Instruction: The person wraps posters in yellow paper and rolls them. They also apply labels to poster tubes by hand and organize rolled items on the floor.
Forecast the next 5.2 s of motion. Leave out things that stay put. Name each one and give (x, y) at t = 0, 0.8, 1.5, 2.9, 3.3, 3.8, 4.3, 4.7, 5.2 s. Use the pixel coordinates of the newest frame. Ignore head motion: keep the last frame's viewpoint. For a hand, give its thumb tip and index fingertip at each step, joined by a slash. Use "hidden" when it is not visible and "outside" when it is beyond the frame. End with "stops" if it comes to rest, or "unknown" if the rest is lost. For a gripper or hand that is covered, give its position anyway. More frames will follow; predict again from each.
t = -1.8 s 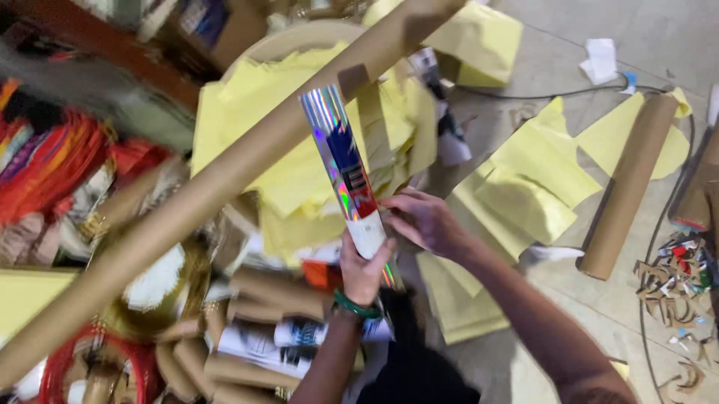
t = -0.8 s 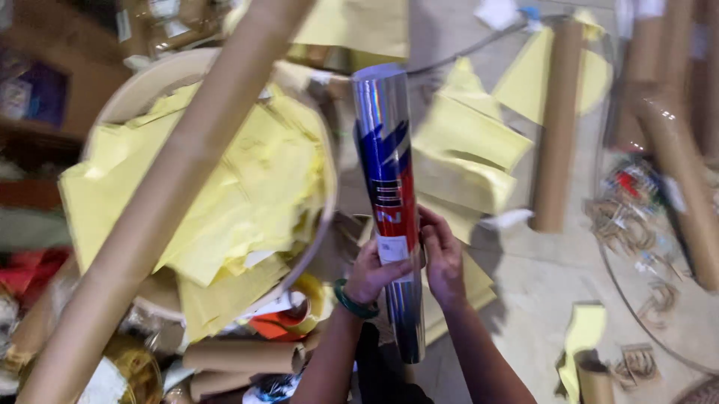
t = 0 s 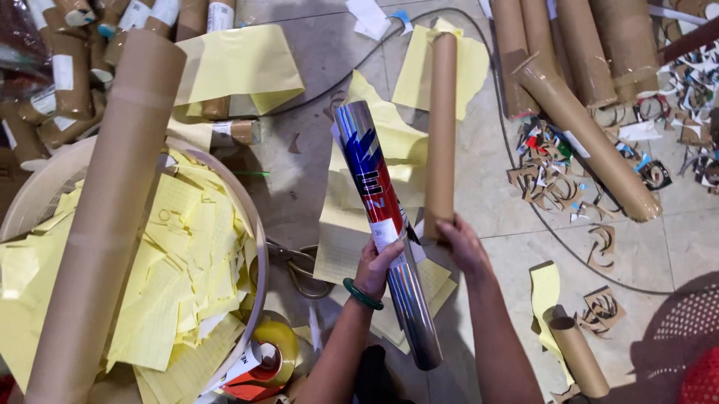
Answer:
holographic red and blue poster roll: (386, 233) outside outside outside outside outside outside outside outside
brown cardboard mailing tube: (442, 135) (156, 366) outside outside stops
black and white poster roll: (412, 241) outside outside outside stops
white shipping label: (385, 236) outside outside outside outside outside outside outside outside
left hand: (398, 244)/(400, 230) outside outside outside outside outside outside outside outside
right hand: (439, 226)/(437, 215) (267, 402)/(231, 389) outside outside outside outside outside outside (233, 400)/(233, 400)

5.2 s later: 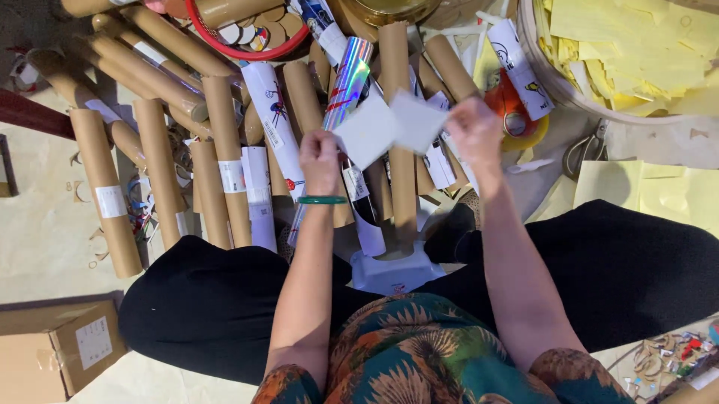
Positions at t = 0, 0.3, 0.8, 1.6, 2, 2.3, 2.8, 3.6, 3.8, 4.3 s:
holographic red and blue poster roll: (330, 135) (330, 135) (330, 135) (330, 135) (322, 137) (363, 131) (395, 157) (349, 125) (358, 114) (316, 87)
brown cardboard mailing tube: (399, 129) (399, 129) (392, 124) (400, 137) (409, 121) (408, 158) (439, 171) stops
white shipping label: (366, 130) (369, 145) (409, 153) (401, 145) (401, 143) (408, 153) (425, 173) stops
white label backing paper: (417, 121) (527, 124) (527, 124) (527, 124) (527, 124) (527, 124) (527, 124) hidden hidden hidden
left hand: (330, 133)/(333, 136) (360, 138)/(358, 141) (428, 196)/(418, 168) (393, 164)/(401, 165) (341, 153)/(312, 132) (374, 161)/(351, 135) (407, 164)/(380, 140) (326, 93)/(346, 95) (309, 66)/(335, 75) (264, 62)/(286, 48)
right hand: (456, 116)/(456, 116) (426, 122)/(401, 125) (440, 132)/(420, 142) (400, 150)/(398, 131) (407, 132)/(417, 116) (385, 141)/(397, 112) (416, 107)/(425, 107) (472, 67)/(477, 61) (462, 80)/(465, 72) (488, 130)/(441, 144)

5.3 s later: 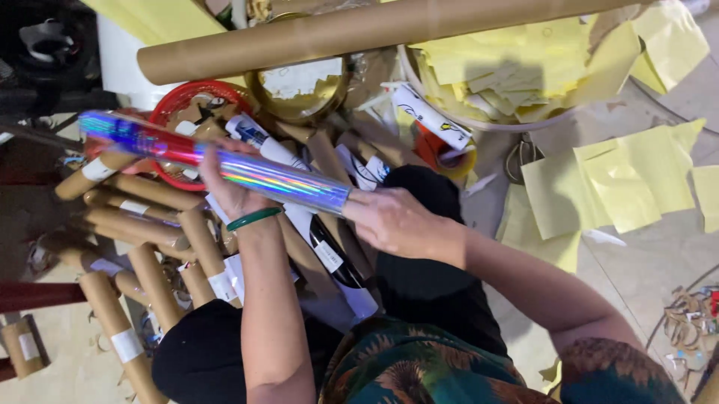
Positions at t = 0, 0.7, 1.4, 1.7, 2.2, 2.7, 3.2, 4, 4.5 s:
holographic red and blue poster roll: (213, 162) (252, 121) (255, 128) (262, 139) (237, 134) (218, 135) (319, 126) (290, 129) (202, 109)
yellow gridded paper sheet: hidden hidden (473, 91) (473, 91) (471, 95) (466, 79) (373, 76) (373, 97) (559, 12)
creased yellow paper sheet: hidden hidden hidden hidden hidden hidden (465, 150) (440, 166) (449, 107)
left hand: (207, 147)/(221, 146) (236, 123)/(264, 112) (276, 143)/(274, 131) (270, 145)/(277, 137) (246, 143)/(258, 133) (229, 145)/(244, 133) (307, 146)/(331, 125) (294, 172)/(300, 147) (200, 129)/(218, 108)
right hand: (356, 227)/(336, 206) (392, 198)/(384, 188) (421, 103)/(419, 91) (432, 103)/(441, 116) (420, 135)/(429, 134) (544, 16)/(543, 15) (367, 175)/(369, 166) (405, 86)/(407, 76) outside

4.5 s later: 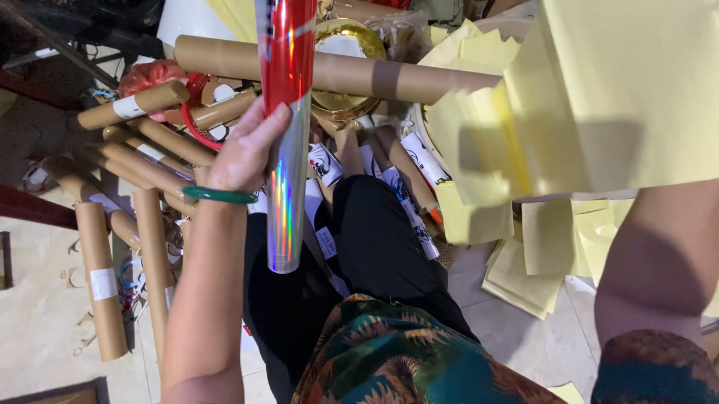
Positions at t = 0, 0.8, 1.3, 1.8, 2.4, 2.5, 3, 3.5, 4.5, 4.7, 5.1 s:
holographic red and blue poster roll: (289, 90) (301, 176) (295, 242) (305, 245) (306, 255) (313, 257) (347, 269) (338, 270) (362, 251) (361, 237) (346, 256)
yellow gridded paper sheet: (607, 101) (308, 228) (295, 250) (289, 251) (330, 234) (327, 235) (345, 229) (319, 232) (266, 261) (292, 253) (281, 263)
creased yellow paper sheet: (483, 151) (467, 177) (455, 197) (449, 215) (525, 208) (535, 210) stops
left hand: (284, 107)/(299, 92) (306, 212)/(268, 165) (301, 257)/(290, 221) (314, 256)/(299, 222) (309, 271)/(296, 236) (315, 276)/(305, 239) (369, 306)/(342, 252) (331, 280)/(330, 243) (134, 329)/(133, 331) (302, 321)/(290, 296) (290, 278)/(287, 259)
right hand: (689, 37)/(678, 29) (294, 167)/(266, 174) (419, 162)/(412, 152) (444, 135)/(437, 142) (505, 135)/(520, 126) (472, 146)/(464, 138) (462, 148)/(458, 141) (429, 216)/(425, 170) (388, 254)/(385, 243) (384, 246)/(373, 230) (446, 219)/(440, 199)

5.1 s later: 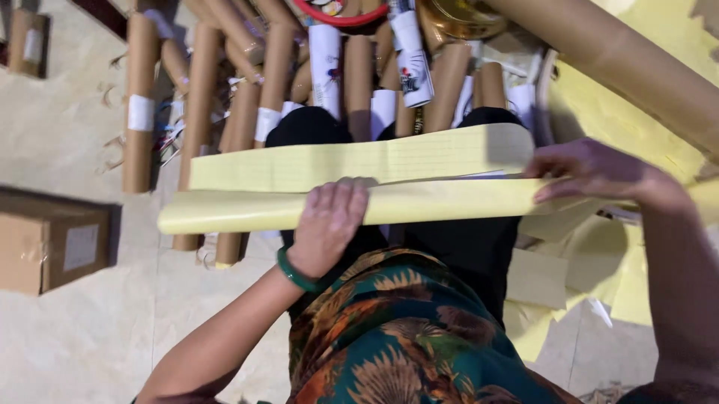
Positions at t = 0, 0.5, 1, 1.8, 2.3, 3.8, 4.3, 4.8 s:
holographic red and blue poster roll: (410, 200) (383, 201) (379, 183) (392, 200) (408, 198) (269, 27) (235, 33) (252, 34)
yellow gridded paper sheet: (354, 185) (367, 187) (376, 171) (395, 191) (417, 183) (245, 10) (210, 25) (241, 31)
left hand: (349, 203)/(354, 182) (348, 199)/(351, 179) (343, 191)/(344, 171) (363, 212)/(356, 179) (364, 215)/(363, 173) outside (248, 4)/(253, 11) (226, 4)/(235, 17)
right hand: (530, 198)/(528, 174) (533, 173)/(531, 161) (601, 150)/(598, 129) (493, 209)/(505, 164) (469, 218)/(470, 169) (387, 144)/(385, 116) (429, 97)/(432, 94) (417, 101)/(429, 61)

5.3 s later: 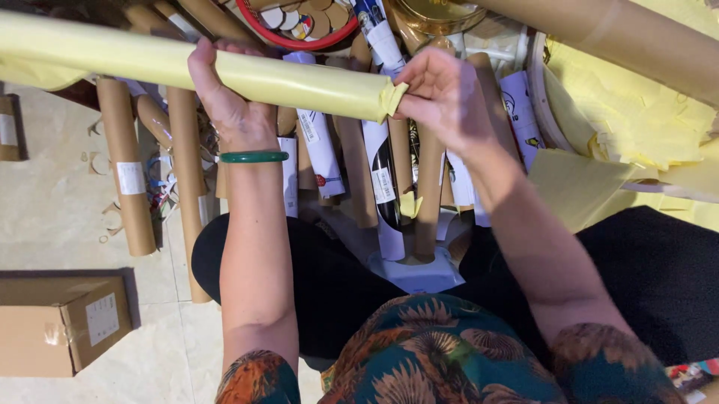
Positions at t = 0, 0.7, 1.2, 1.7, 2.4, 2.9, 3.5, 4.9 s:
holographic red and blue poster roll: (202, 70) (185, 70) (214, 76) (243, 66) (306, 45) (398, 75) (430, 97) (423, 246)
brown cardboard mailing tube: (429, 174) (434, 164) (469, 162) (449, 145) (439, 214) (435, 227) (422, 208) (408, 247)
yellow gridded paper sheet: (197, 67) (185, 70) (222, 80) (249, 69) (306, 45) (398, 75) (433, 73) (434, 251)
left hand: (200, 40)/(215, 50) (202, 45)/(195, 39) (175, 24)/(170, 16) unknown
right hand: (397, 91)/(401, 73) (437, 79)/(458, 63) (460, 128)/(492, 99) (424, 152)/(453, 104) (415, 225)/(429, 168) (414, 232)/(429, 173) (394, 230)/(391, 193) (456, 297)/(420, 259)

